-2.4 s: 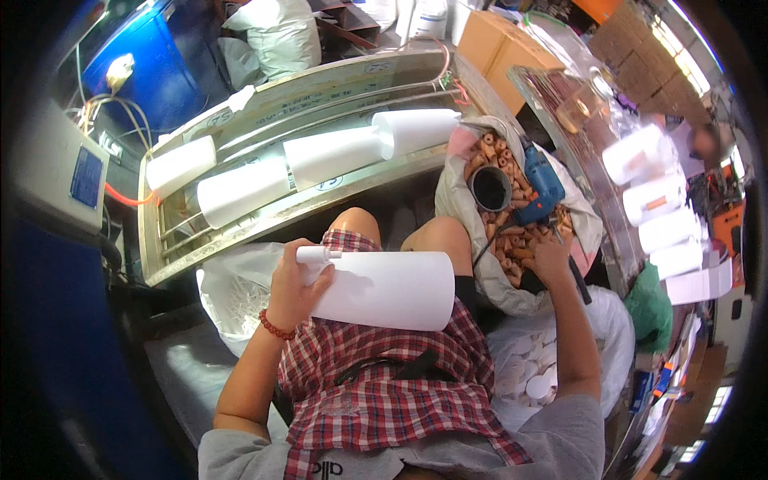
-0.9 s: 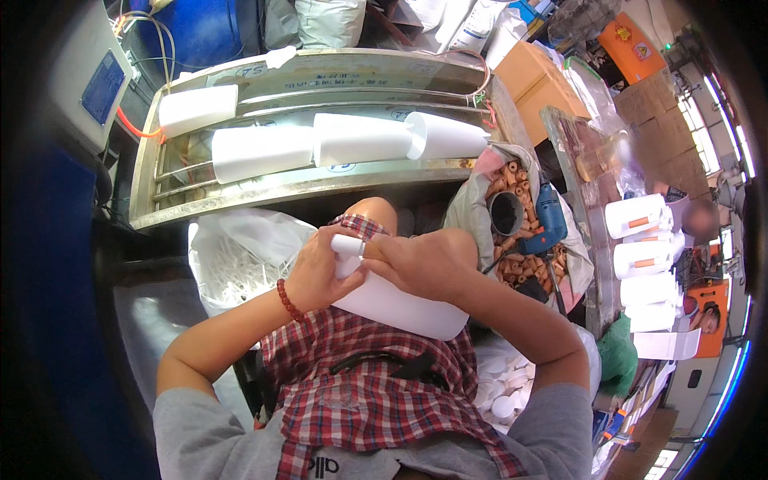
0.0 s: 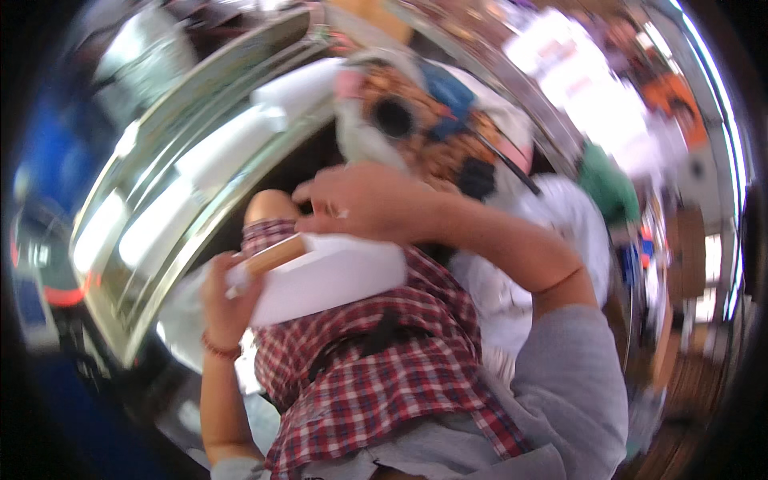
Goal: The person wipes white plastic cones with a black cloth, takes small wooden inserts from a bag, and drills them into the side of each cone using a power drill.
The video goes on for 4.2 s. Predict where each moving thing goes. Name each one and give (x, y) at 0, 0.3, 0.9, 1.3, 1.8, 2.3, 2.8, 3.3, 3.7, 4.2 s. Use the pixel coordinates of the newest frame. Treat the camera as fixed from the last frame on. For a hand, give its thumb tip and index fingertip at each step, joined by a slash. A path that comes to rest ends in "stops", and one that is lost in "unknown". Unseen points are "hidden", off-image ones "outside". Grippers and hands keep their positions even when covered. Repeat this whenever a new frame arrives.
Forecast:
white plastic cone jug: (326, 278) (330, 268) (224, 135) (235, 127) (263, 128) (237, 141) (208, 144) (205, 137) (239, 181) (315, 278)
wooden handle insert: (276, 254) (262, 261) (231, 212) (217, 187) (249, 190) (239, 206) (222, 210) (218, 217) (186, 216) hidden
round white plastic lid: hidden hidden hidden (540, 264) (338, 133) (303, 131) (281, 139) (307, 141) (258, 274) hidden
left hand: (257, 275)/(240, 260) (264, 269)/(257, 254) (182, 179)/(185, 173) (229, 171)/(234, 170) (257, 177)/(263, 169) (245, 185)/(252, 178) (226, 190)/(231, 182) (230, 198)/(219, 202) (202, 216)/(206, 206) (314, 233)/(305, 227)
right hand: (312, 227)/(315, 204) (520, 239)/(521, 228) (501, 305)/(516, 289) (518, 292)/(533, 265) (347, 165)/(342, 99) (307, 165)/(307, 98) (296, 169)/(288, 134) (307, 159)/(304, 188) (397, 182)/(384, 193) (459, 133)/(452, 137)

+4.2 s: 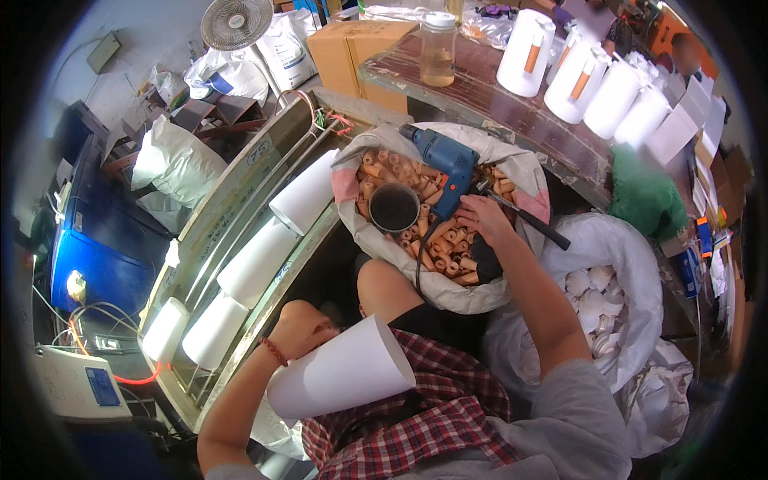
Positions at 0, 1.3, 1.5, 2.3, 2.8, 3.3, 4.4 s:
blue power drill: (446, 156) (483, 177) (445, 228) (390, 290) stops
left hand: (334, 333)/(329, 326) (312, 244)/(312, 232) (276, 277)/(271, 275) (277, 310)/(272, 306) (273, 311)/(270, 311) (277, 309)/(276, 304) (290, 350)/(290, 349)
right hand: (464, 194)/(461, 198) (501, 198)/(486, 202) (472, 247)/(461, 248) (424, 294)/(411, 301) stops

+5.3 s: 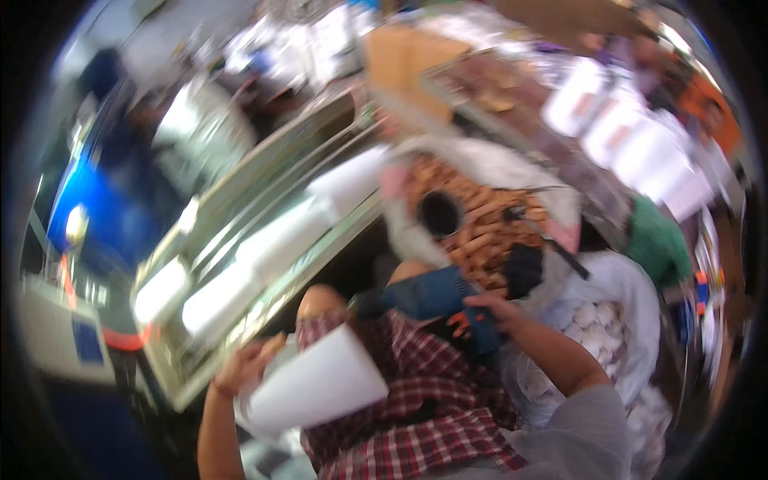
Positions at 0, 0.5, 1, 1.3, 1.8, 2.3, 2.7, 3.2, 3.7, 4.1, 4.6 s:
white plastic cone jug: (316, 384) (312, 384) (324, 381) (324, 379) (340, 371) (344, 383) (361, 385) (380, 397) (374, 364) (371, 380) (590, 147)
wooden handle insert: (271, 348) (282, 339) (296, 331) (297, 331) (317, 324) (314, 338) (296, 360) (312, 382) (321, 358) (496, 240) (611, 133)
blue power drill: (430, 294) (442, 293) (443, 297) (441, 299) (440, 299) (434, 302) (487, 266) (507, 163) (498, 173) stops
left hand: (274, 352)/(281, 340) (283, 345)/(283, 336) (301, 337)/(298, 331) (303, 339)/(300, 335) (318, 334)/(314, 324) (320, 349)/(311, 342) (312, 363)/(299, 350) (335, 394)/(321, 386) (316, 366)/(308, 356) (245, 364)/(249, 345) (247, 341)/(248, 334)
right hand: (466, 300)/(449, 309) (484, 295)/(468, 305) (483, 296)/(468, 302) (484, 299)/(466, 301) (477, 308)/(460, 297) (467, 316)/(454, 309) (518, 287)/(499, 281) (513, 174)/(498, 177) (460, 219)/(459, 207) (330, 369)/(310, 357) (606, 139)/(613, 142)

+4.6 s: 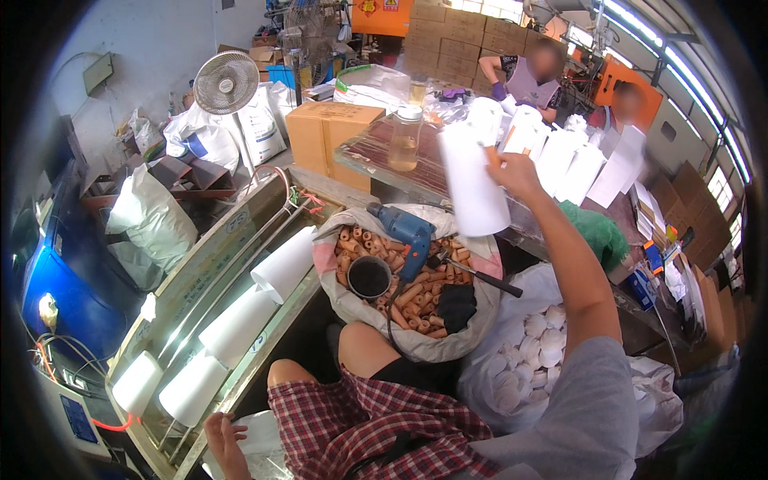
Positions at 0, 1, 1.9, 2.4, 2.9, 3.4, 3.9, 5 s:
white plastic cone jug: (474, 182) (487, 165) (495, 162) stops
white plastic cone jug: hidden hidden hidden hidden hidden hidden (267, 472) (169, 359)
left hand: (222, 421)/(221, 415) outside outside outside (260, 444)/(257, 432) (236, 449)/(246, 439) (246, 464)/(260, 452) (145, 404)/(151, 390)
right hand: (488, 169)/(498, 168) (493, 160)/(496, 169) (498, 232)/(500, 229) (472, 218)/(490, 171) (397, 277)/(391, 254) outside outside/(258, 471) (279, 386)/(268, 367)

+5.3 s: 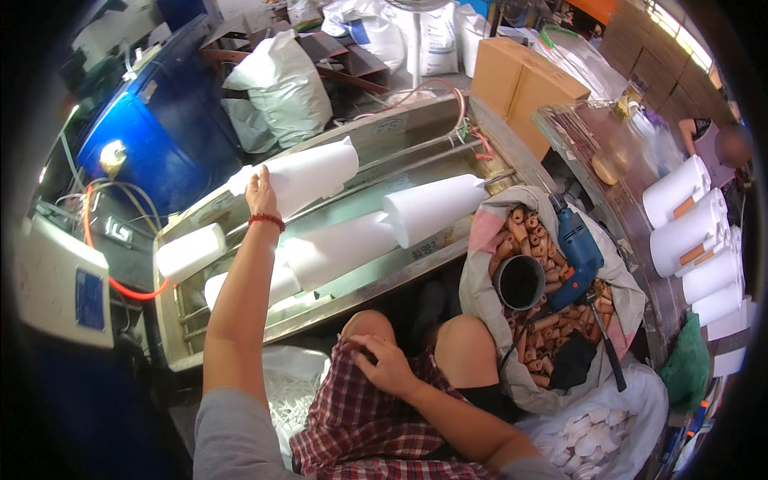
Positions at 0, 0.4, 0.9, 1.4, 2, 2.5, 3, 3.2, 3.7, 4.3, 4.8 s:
white plastic cone jug: (300, 175) (346, 172) stops
white plastic cone jug: (191, 252) (191, 252) (181, 255) (182, 269) (242, 185) (330, 196) (277, 217) (268, 229) (260, 222) (282, 252) (321, 247)
black cloth: (572, 360) (572, 360) (572, 360) (572, 360) (561, 351) (563, 259) (276, 205) (307, 173) (246, 225) (407, 190) (516, 165)
left hand: (261, 168)/(262, 171) (290, 177)/(286, 184) (208, 257)/(205, 255) (185, 253)/(168, 246) (192, 189)/(217, 184) (314, 211)/(290, 198) (295, 246)/(247, 225) (302, 261)/(262, 239) (280, 263)/(243, 239) (287, 300)/(258, 264) (310, 292)/(279, 259)
right hand: (355, 354)/(353, 338) (356, 353)/(354, 340) (360, 349)/(357, 341) (371, 354)/(368, 341) (562, 364)/(569, 348) (584, 256)/(580, 238) (297, 197)/(281, 179) (316, 161)/(308, 134) (275, 257)/(240, 226) (404, 180)/(394, 156) (558, 142)/(525, 128)

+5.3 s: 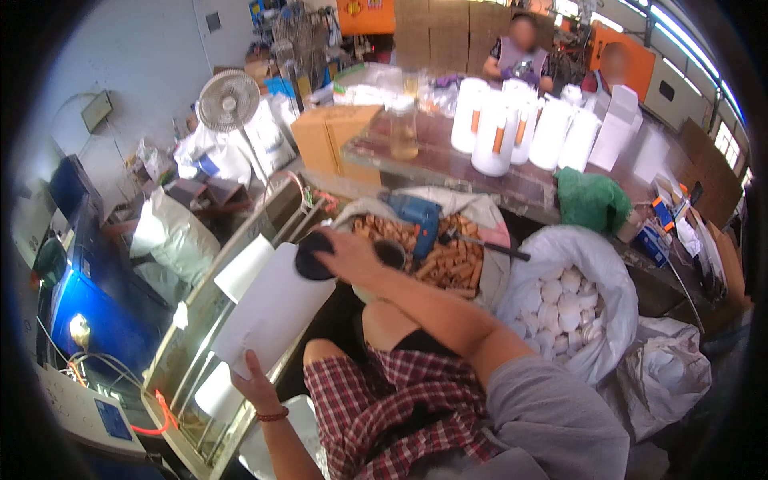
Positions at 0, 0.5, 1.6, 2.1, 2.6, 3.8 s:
white plastic cone jug: (274, 308) (329, 414) (347, 400) (346, 404) (354, 406) (347, 393)
wooden handle insert: hidden hidden (343, 325) (306, 384) (321, 393) (291, 378)
black cloth: (314, 256) (457, 295) stops
left hand: (246, 351)/(238, 343) (273, 437)/(281, 431) (297, 401)/(285, 395) (300, 405)/(284, 398) (318, 410)/(293, 401) (294, 387)/(286, 382)
right hand: (317, 256)/(317, 230) (448, 282)/(448, 269) (351, 332)/(337, 316) (320, 386)/(310, 371) (322, 402)/(329, 393) (540, 359)/(540, 342)

